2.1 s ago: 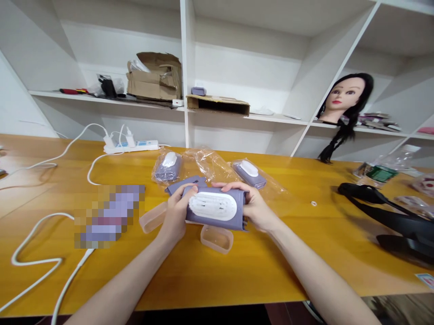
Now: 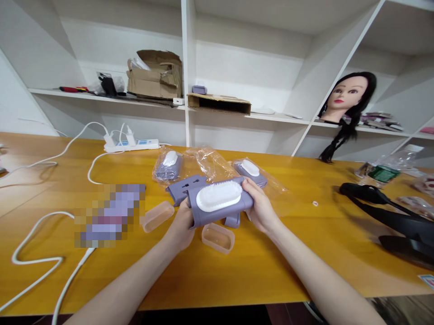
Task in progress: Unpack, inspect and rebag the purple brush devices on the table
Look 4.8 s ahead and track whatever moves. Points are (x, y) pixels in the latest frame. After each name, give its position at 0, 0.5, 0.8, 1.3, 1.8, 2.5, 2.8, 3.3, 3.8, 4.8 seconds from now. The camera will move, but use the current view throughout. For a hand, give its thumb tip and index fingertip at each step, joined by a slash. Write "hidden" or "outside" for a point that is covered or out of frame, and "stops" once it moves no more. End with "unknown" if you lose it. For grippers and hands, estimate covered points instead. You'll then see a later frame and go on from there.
purple brush device with white oval brush head: (220, 200) (222, 200) (220, 202) (221, 205) (223, 202) (221, 210) (221, 211) (219, 208) (220, 211) (228, 194)
left hand: (212, 202)/(212, 186) (210, 205)/(211, 188) (208, 203)/(210, 182) (212, 208)/(213, 184) (213, 208)/(215, 193) (215, 208)/(216, 185) (213, 207)/(216, 187) (211, 207)/(213, 184) (212, 209)/(216, 192) (201, 193)/(200, 178)
right hand: (242, 180)/(238, 179) (245, 179)/(239, 179) (244, 181)/(238, 176) (243, 186)/(240, 181) (243, 185)/(241, 181) (240, 188)/(239, 186) (239, 187)/(239, 185) (240, 189)/(237, 182) (237, 187)/(238, 187) (247, 179)/(249, 177)

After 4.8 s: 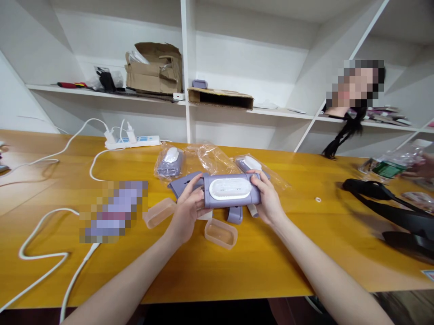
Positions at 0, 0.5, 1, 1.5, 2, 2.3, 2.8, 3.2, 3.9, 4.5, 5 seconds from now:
purple brush device with white oval brush head: (231, 190) (235, 193) (234, 191) (216, 201) (212, 197) (212, 196) (214, 197) (215, 197) (224, 186) (230, 183) (229, 183)
left hand: (204, 189)/(202, 175) (204, 192)/(207, 178) (204, 187)/(204, 174) (190, 183)/(194, 182) (184, 182)/(188, 179) (183, 182)/(186, 179) (183, 183)/(188, 179) (183, 183)/(188, 178) (184, 180)/(180, 163) (156, 224)/(147, 200) (156, 218)/(146, 194)
right hand: (251, 175)/(252, 173) (253, 176)/(251, 173) (253, 176)/(252, 173) (240, 186)/(237, 183) (234, 194)/(233, 184) (233, 199)/(231, 190) (233, 196)/(232, 193) (236, 196)/(232, 192) (245, 179)/(240, 185) (249, 176)/(248, 186) (249, 176)/(248, 186)

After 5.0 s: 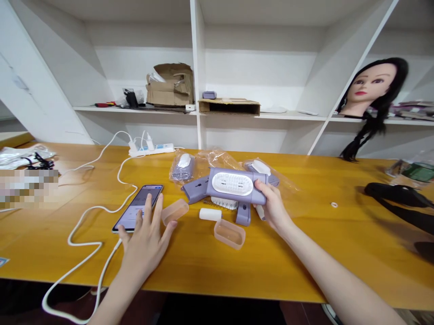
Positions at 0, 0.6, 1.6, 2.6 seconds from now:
left hand: (171, 217)/(162, 195) (171, 216)/(161, 195) (177, 221)/(168, 196) (122, 208)/(132, 195)

